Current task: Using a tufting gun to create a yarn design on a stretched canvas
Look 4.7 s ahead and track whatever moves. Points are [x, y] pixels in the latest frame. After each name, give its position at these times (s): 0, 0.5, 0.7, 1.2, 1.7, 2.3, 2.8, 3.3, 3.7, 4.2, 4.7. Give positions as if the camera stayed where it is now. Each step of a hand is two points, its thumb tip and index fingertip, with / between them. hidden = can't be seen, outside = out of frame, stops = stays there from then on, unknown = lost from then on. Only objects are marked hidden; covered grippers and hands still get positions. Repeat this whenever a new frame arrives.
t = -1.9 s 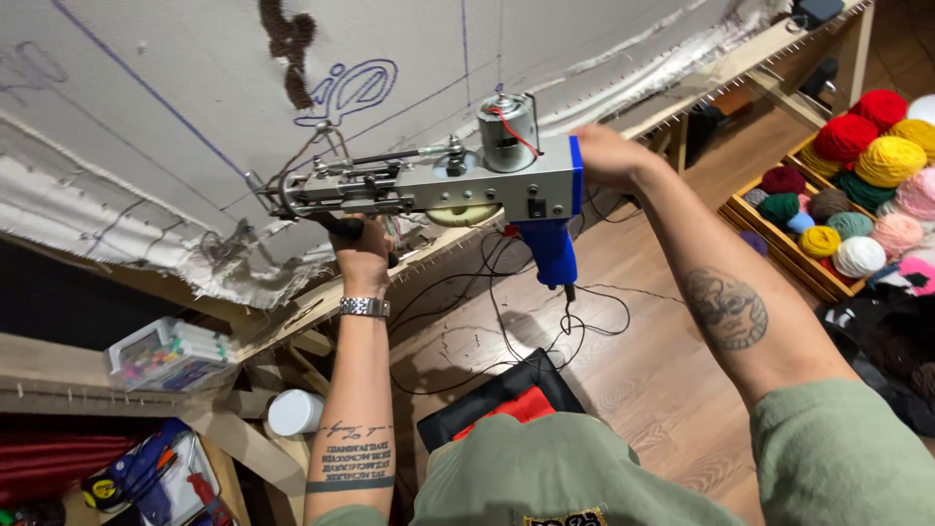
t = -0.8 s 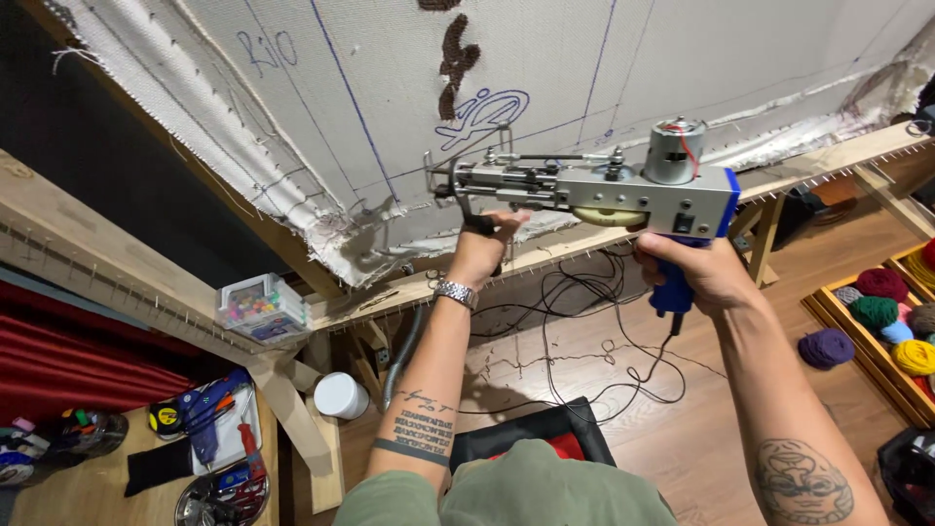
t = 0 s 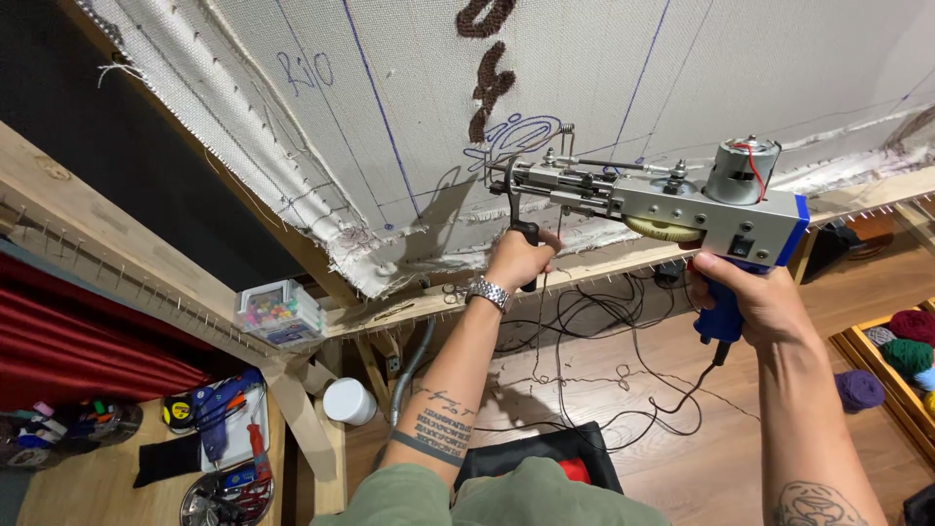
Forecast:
silver and blue tufting gun: [675, 212] [689, 208] [694, 206] [684, 193] [671, 185] [643, 183] [634, 205] [660, 212] [651, 208] [609, 202] [606, 205]
left hand: [549, 251]/[562, 249] [560, 239]/[578, 230] [571, 233]/[579, 235] [580, 202]/[574, 198] [575, 198]/[567, 194] [560, 180]/[548, 199] [555, 190]/[549, 183] [574, 200]/[564, 191] [568, 197]/[564, 190] [538, 181]/[529, 176] [532, 181]/[523, 178]
right hand: [696, 260]/[706, 262] [709, 255]/[719, 255] [710, 257]/[721, 255] [704, 249]/[714, 249] [689, 240]/[705, 240] [648, 238]/[661, 244] [632, 267]/[645, 283] [674, 273]/[682, 269] [661, 265]/[679, 266] [618, 269]/[628, 267] [609, 262]/[612, 282]

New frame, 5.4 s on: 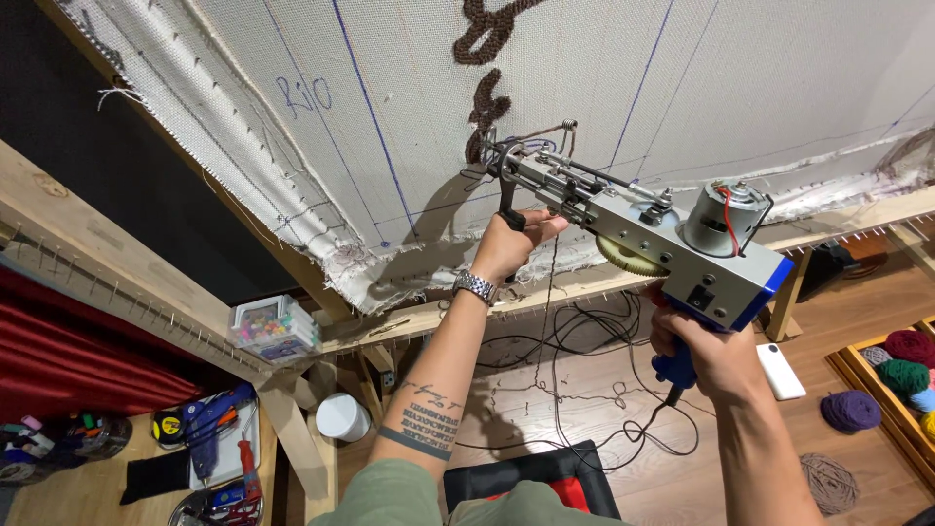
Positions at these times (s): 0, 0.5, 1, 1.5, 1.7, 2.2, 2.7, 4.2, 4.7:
silver and blue tufting gun: [650, 241] [639, 235] [599, 219] [591, 214] [589, 208] [599, 209] [666, 239] [656, 243] [645, 232]
left hand: [562, 223]/[551, 212] [556, 221]/[544, 211] [531, 198]/[524, 193] [526, 192]/[522, 187] [523, 188]/[518, 182] [524, 183]/[521, 180] [568, 216]/[569, 224] [570, 225]/[573, 235] [564, 220]/[565, 224]
right hand: [651, 312]/[655, 329] [640, 304]/[642, 310] [607, 287]/[606, 291] [600, 287]/[590, 281] [599, 282]/[585, 269] [605, 279]/[601, 279] [673, 314]/[674, 311] [669, 314]/[672, 306] [656, 304]/[660, 294]

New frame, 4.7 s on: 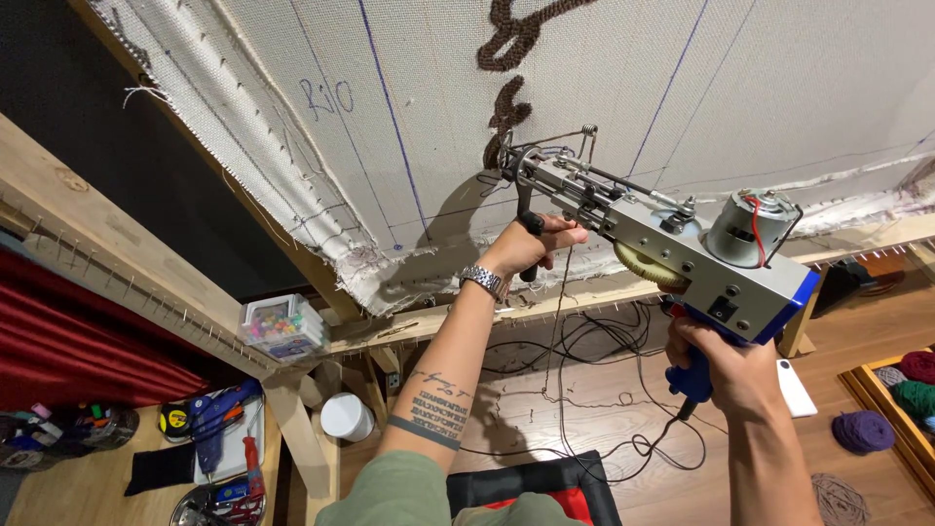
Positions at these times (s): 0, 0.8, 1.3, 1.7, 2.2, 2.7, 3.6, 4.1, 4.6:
silver and blue tufting gun: [669, 248] [612, 231] [609, 221] [615, 221] [705, 246] [743, 241] [706, 255] [691, 251] [685, 247]
left hand: [585, 233]/[585, 237] [546, 203]/[543, 204] [542, 197]/[538, 192] [545, 191]/[539, 190] [588, 219]/[599, 223] [590, 205]/[605, 181] [574, 237]/[576, 207] [593, 241]/[585, 244] [590, 232]/[592, 235]
right hand: [679, 323]/[683, 313] [617, 307]/[616, 306] [606, 290]/[600, 290] [615, 294]/[610, 294] [714, 326]/[713, 307] [738, 327]/[730, 325] [717, 333]/[713, 322] [707, 329]/[709, 313] [701, 324]/[702, 315]

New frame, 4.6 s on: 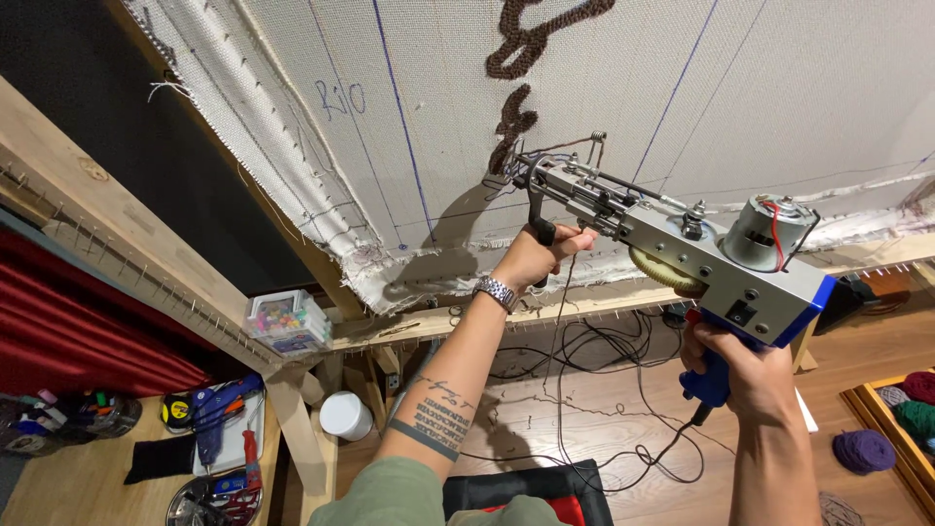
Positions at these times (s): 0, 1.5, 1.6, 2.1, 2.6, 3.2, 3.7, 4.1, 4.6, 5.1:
silver and blue tufting gun: [684, 254] [608, 231] [606, 231] [605, 225] [703, 251] [758, 252] [764, 256] [767, 265] [760, 269] [750, 270]
left hand: [592, 237]/[594, 241] [550, 204]/[548, 205] [550, 202]/[547, 203] [549, 195]/[545, 197] [597, 228]/[605, 230] [549, 177]/[529, 164] [507, 151]/[504, 146] [510, 185]/[501, 182] [501, 156]/[502, 154] [508, 181]/[495, 174]
right hand: [696, 329]/[698, 320] [610, 304]/[611, 310] [608, 299]/[612, 307] [610, 293]/[612, 313] [716, 330]/[713, 308] [754, 333]/[746, 316] [758, 340]/[748, 326] [765, 347]/[761, 330] [762, 352]/[754, 336] [756, 354]/[750, 336]

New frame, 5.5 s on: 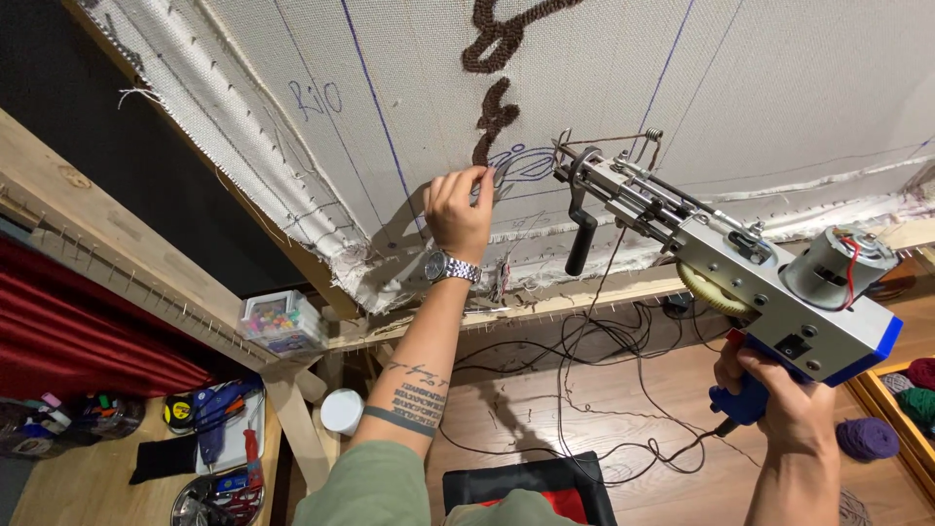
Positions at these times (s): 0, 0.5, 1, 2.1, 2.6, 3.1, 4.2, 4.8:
silver and blue tufting gun: [739, 269] [724, 278] [680, 296] [685, 283] [658, 275] [650, 270] [587, 252] [580, 244]
left hand: [492, 173]/[485, 170] [514, 233]/[513, 231] [589, 265]/[591, 274] [576, 255]/[589, 258] [567, 252]/[566, 258] [569, 248]/[561, 243] [532, 231]/[531, 229] [528, 224]/[529, 223]
right hand: [745, 355]/[742, 331] [735, 362]/[726, 348] [700, 372]/[696, 355] [704, 358]/[699, 351] [672, 349]/[675, 337] [657, 340]/[658, 344] [600, 331]/[609, 338] [583, 320]/[572, 309]

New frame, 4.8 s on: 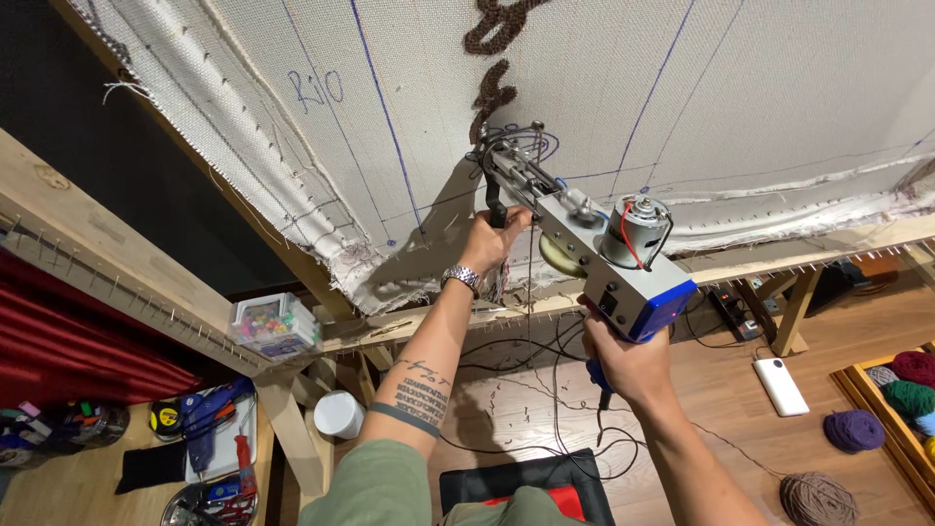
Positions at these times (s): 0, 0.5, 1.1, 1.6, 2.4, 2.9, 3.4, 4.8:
silver and blue tufting gun: [584, 245] [603, 248] [698, 284] [656, 278] [598, 250] [589, 241] [621, 259] [709, 290]
left hand: [529, 224]/[529, 223] [539, 225]/[537, 215] [595, 253]/[602, 253] [575, 268]/[573, 279] [547, 235]/[542, 229] [537, 219]/[534, 213] [557, 241]/[552, 224] [512, 202]/[515, 205]
right hand: [592, 324]/[580, 313] [610, 329]/[608, 328] [705, 365]/[699, 342] [673, 352]/[675, 344] [611, 323]/[620, 339] [595, 311]/[589, 326] [615, 337]/[623, 349] [720, 367]/[713, 344]

